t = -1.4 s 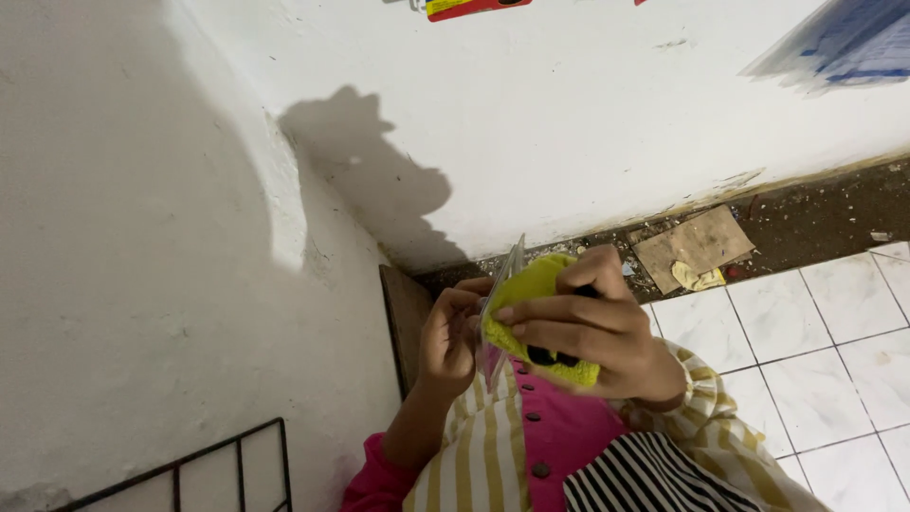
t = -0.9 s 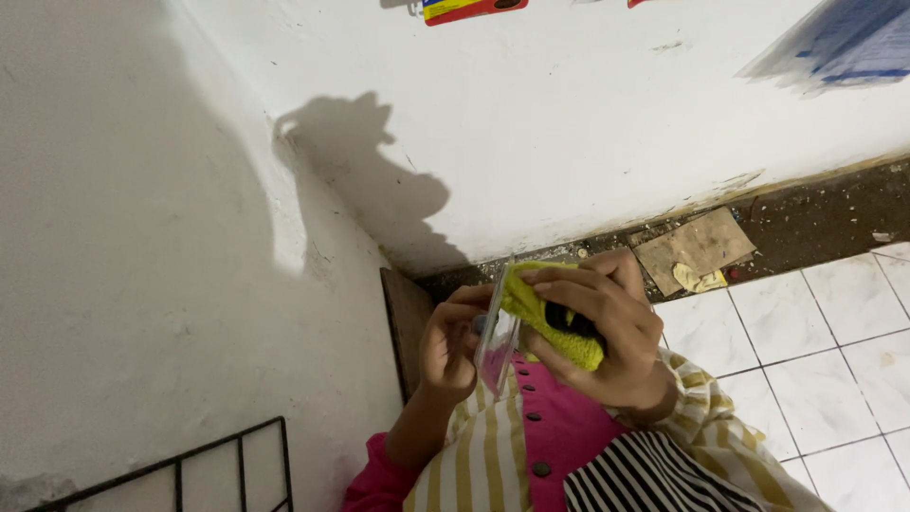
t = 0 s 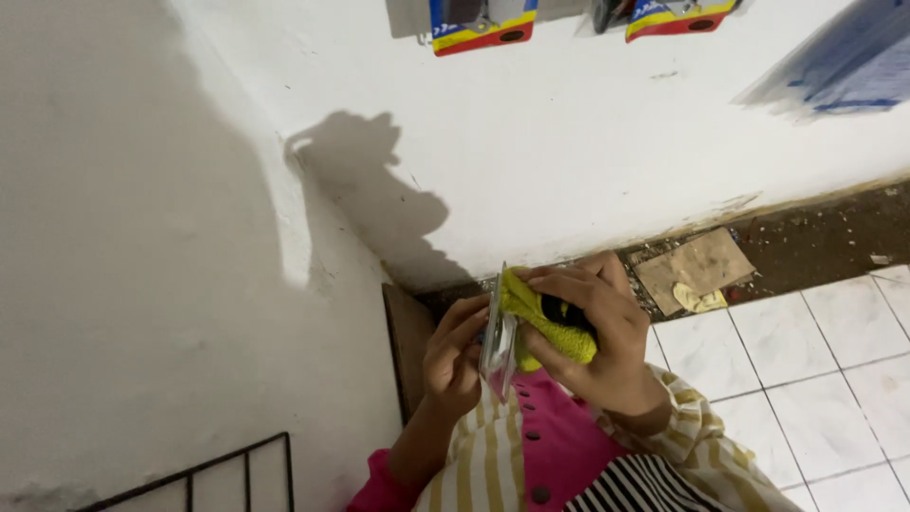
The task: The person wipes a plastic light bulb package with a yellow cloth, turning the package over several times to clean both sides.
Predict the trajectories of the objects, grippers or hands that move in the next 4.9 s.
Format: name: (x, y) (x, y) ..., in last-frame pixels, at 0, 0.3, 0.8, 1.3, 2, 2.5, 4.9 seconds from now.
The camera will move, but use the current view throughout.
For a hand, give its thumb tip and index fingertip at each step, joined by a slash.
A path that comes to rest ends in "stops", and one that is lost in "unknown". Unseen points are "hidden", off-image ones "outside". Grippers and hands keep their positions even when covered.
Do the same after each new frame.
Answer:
blue plastic light bulb package: (498, 333) (482, 326) (431, 305) (451, 306) (482, 312) (483, 302) outside
yellow and black cloth: (547, 320) (527, 310) (489, 319) (503, 337) (523, 295) (516, 319) (460, 52)
left hand: (480, 351)/(492, 314) (461, 333)/(472, 301) (436, 321)/(433, 290) (440, 322)/(444, 311) (455, 312)/(477, 315) (460, 306)/(476, 283) unknown
right hand: (520, 319)/(531, 284) (506, 306)/(514, 275) (482, 319)/(480, 295) (480, 339)/(485, 311) (509, 294)/(509, 266) (503, 319)/(497, 289) outside

